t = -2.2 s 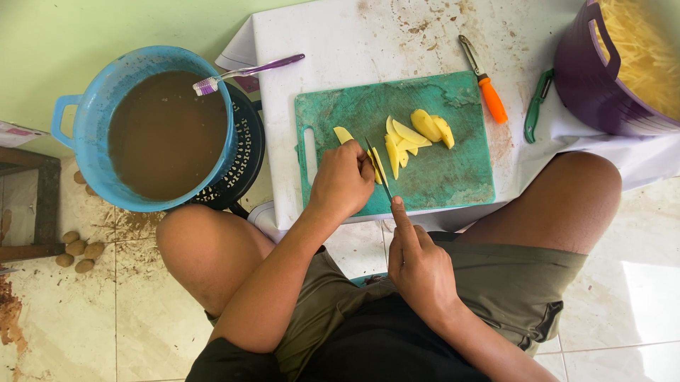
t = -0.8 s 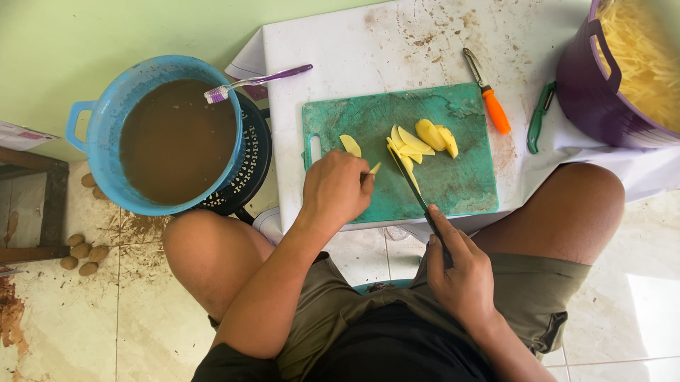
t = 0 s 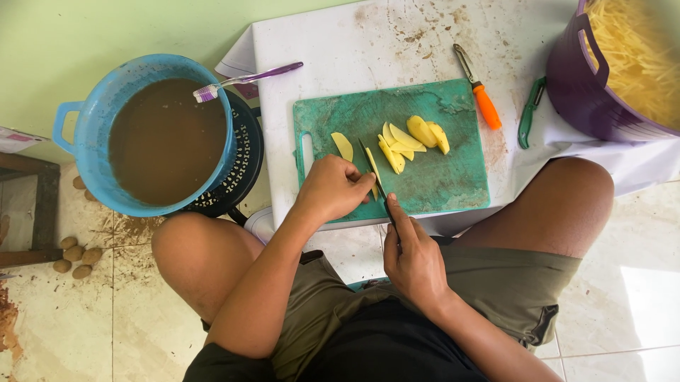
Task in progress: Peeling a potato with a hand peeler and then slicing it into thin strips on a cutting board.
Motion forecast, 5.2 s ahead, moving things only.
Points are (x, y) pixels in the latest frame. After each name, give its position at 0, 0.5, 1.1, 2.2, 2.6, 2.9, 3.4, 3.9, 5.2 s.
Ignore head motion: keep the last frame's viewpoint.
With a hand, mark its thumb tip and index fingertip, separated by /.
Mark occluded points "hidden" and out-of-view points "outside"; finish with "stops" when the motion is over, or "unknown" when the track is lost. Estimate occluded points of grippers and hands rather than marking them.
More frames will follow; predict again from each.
black-handled kitchen knife: (386, 199) (390, 197) (389, 212) (415, 215) (428, 167) (420, 173) (425, 171) (476, 159) (376, 198)
peeled potato wedge: (373, 189) (373, 188) (372, 185) (369, 180) (382, 143) (387, 141) hidden hidden hidden
peeled potato wedge: (421, 131) (421, 131) (421, 131) (421, 131) (421, 131) (421, 131) (421, 131) (421, 131) (323, 172)
left hand: (370, 180)/(367, 195) (365, 185)/(369, 200) (367, 186)/(372, 202) (363, 182)/(362, 199) (376, 151)/(379, 146) (398, 156)/(389, 156) (393, 136)/(361, 109) (359, 114)/(359, 97) (320, 178)/(325, 166)
right hand: (393, 228)/(387, 197) (398, 227)/(391, 195) (405, 251)/(395, 215) (432, 254)/(427, 222) (443, 197)/(430, 177) (436, 199)/(420, 183) (447, 196)/(427, 184) (475, 189)/(490, 164) (393, 216)/(390, 201)

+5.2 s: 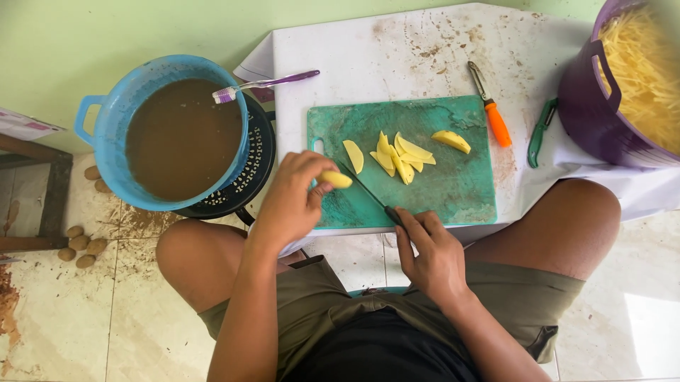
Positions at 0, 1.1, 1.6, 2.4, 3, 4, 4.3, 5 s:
black-handled kitchen knife: (385, 208) (393, 207) (394, 208) (393, 213) (389, 207) (422, 220) (398, 215) (394, 215)
peeled potato wedge: (335, 179) (376, 186) stops
left hand: (331, 185)/(337, 174) (364, 178)/(367, 174) (369, 175)/(369, 186) (370, 175)/(368, 188) (367, 177)/(368, 176) (375, 190)/(368, 171) (372, 183)/(371, 175) (371, 182)/(371, 185)
right hand: (400, 227)/(398, 212) (402, 235)/(401, 210) (405, 243)/(407, 212) (402, 245)/(403, 212) (398, 238)/(399, 209) (432, 254)/(435, 225) (405, 250)/(410, 217) (401, 251)/(405, 217)

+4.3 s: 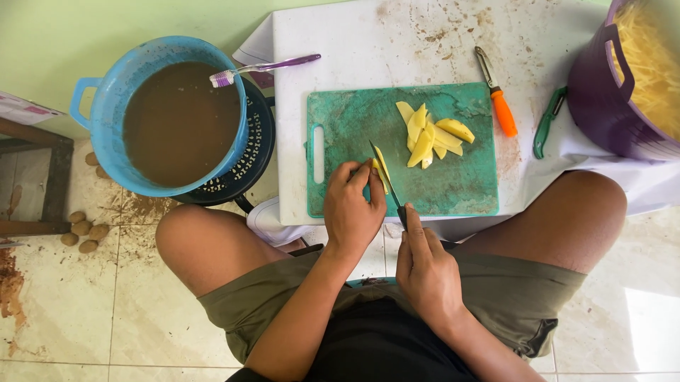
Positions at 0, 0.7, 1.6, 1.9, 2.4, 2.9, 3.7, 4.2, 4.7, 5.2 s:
black-handled kitchen knife: (398, 204) (395, 205) (391, 202) (406, 222) (448, 200) (453, 195) (450, 207) (443, 211) (428, 216) (439, 197)
peeled potato wedge: (379, 175) (377, 174) (376, 178) (376, 179) (381, 175) (385, 176) (375, 173) (377, 167) (376, 163) (392, 167)
left hand: (373, 171)/(372, 163) (372, 170)/(372, 173) (373, 181)/(369, 162) (372, 184)/(371, 165) (390, 184)/(379, 165) (395, 184)/(381, 161) (379, 181)/(371, 156) (376, 180)/(373, 153) (383, 179)/(371, 147) (390, 182)/(390, 150)
right hand: (405, 239)/(411, 207) (401, 241)/(406, 206) (399, 235)/(399, 204) (416, 258)/(419, 226) (460, 230)/(460, 206) (468, 222)/(460, 202) (462, 236)/(461, 209) (467, 232)/(447, 218) (446, 243)/(443, 220) (452, 224)/(450, 199)

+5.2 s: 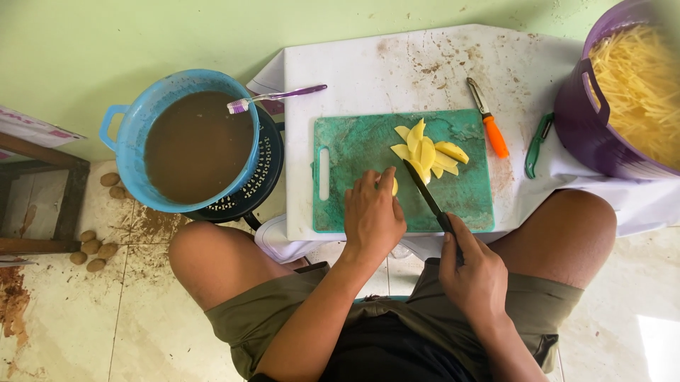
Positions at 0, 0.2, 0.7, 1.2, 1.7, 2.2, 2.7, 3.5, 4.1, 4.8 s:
black-handled kitchen knife: (438, 213) (436, 218) (412, 230) (403, 227) (406, 225) (404, 225) (401, 225) (412, 242) (439, 227) (404, 226)
peeled potato wedge: (393, 186) (393, 186) (384, 195) (380, 195) (379, 194) (380, 194) (380, 194) (379, 193) (378, 187) (383, 200)
left hand: (391, 200)/(391, 170) (390, 199)/(387, 170) (377, 199)/(380, 178) (377, 200)/(373, 180) (378, 195)/(373, 182) (375, 196)/(374, 185) (373, 197)/(372, 189) (372, 198)/(378, 176) (374, 195)/(373, 191) (379, 195)/(378, 218)
right hand: (450, 238)/(448, 215) (449, 245)/(448, 221) (425, 255)/(422, 235) (411, 258)/(411, 230) (417, 254)/(417, 227) (413, 257)/(415, 227) (407, 255)/(412, 226) (426, 275)/(426, 247) (451, 258)/(453, 233) (411, 261)/(414, 228)

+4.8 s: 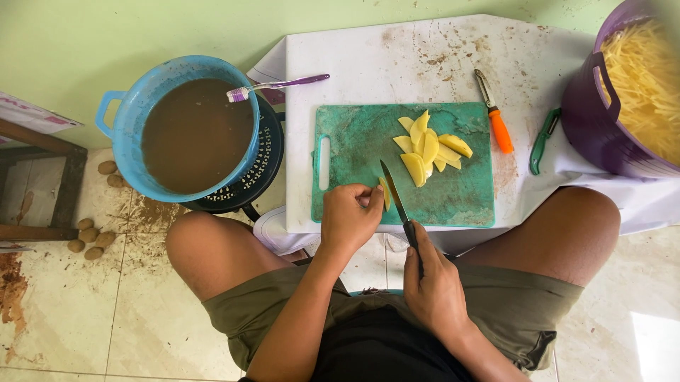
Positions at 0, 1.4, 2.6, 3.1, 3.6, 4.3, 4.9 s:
black-handled kitchen knife: (405, 220) (396, 216) (437, 182) (421, 199) (507, 182) (486, 192) (417, 195)
peeled potato wedge: (456, 145) (456, 145) (456, 145) (456, 145) (462, 146) (430, 97) (375, 174)
left hand: (380, 187)/(379, 211) (382, 189)/(382, 212) (398, 156)/(401, 152) (420, 170)/(404, 155) (444, 156)/(460, 140) (430, 102)/(433, 96) (381, 176)/(371, 175)
right hand: (411, 254)/(415, 221) (400, 250)/(404, 221) (456, 207)/(444, 185) (439, 223)/(425, 205) (504, 210)/(516, 186) (490, 220)/(493, 202) (426, 223)/(417, 196)

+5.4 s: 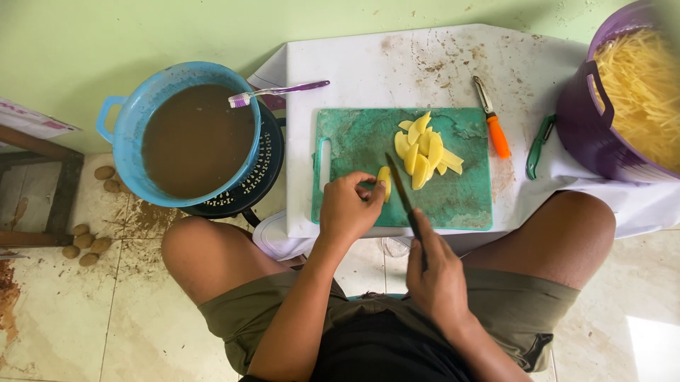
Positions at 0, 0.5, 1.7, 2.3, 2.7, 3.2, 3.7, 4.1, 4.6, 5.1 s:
black-handled kitchen knife: (409, 210) (409, 208) (399, 209) (400, 216) (416, 219) (400, 218) (397, 213) (395, 207) (412, 219) (403, 221)
left hand: (384, 183)/(379, 185) (386, 185)/(382, 194) stops
right hand: (416, 245)/(418, 211) (415, 244)/(419, 211) (405, 255)/(404, 216) (408, 260)/(406, 224) (422, 260)/(426, 224) (408, 263)/(407, 226) (404, 259)/(403, 220) (401, 249)/(401, 213) (421, 262)/(422, 227) (409, 263)/(411, 226)

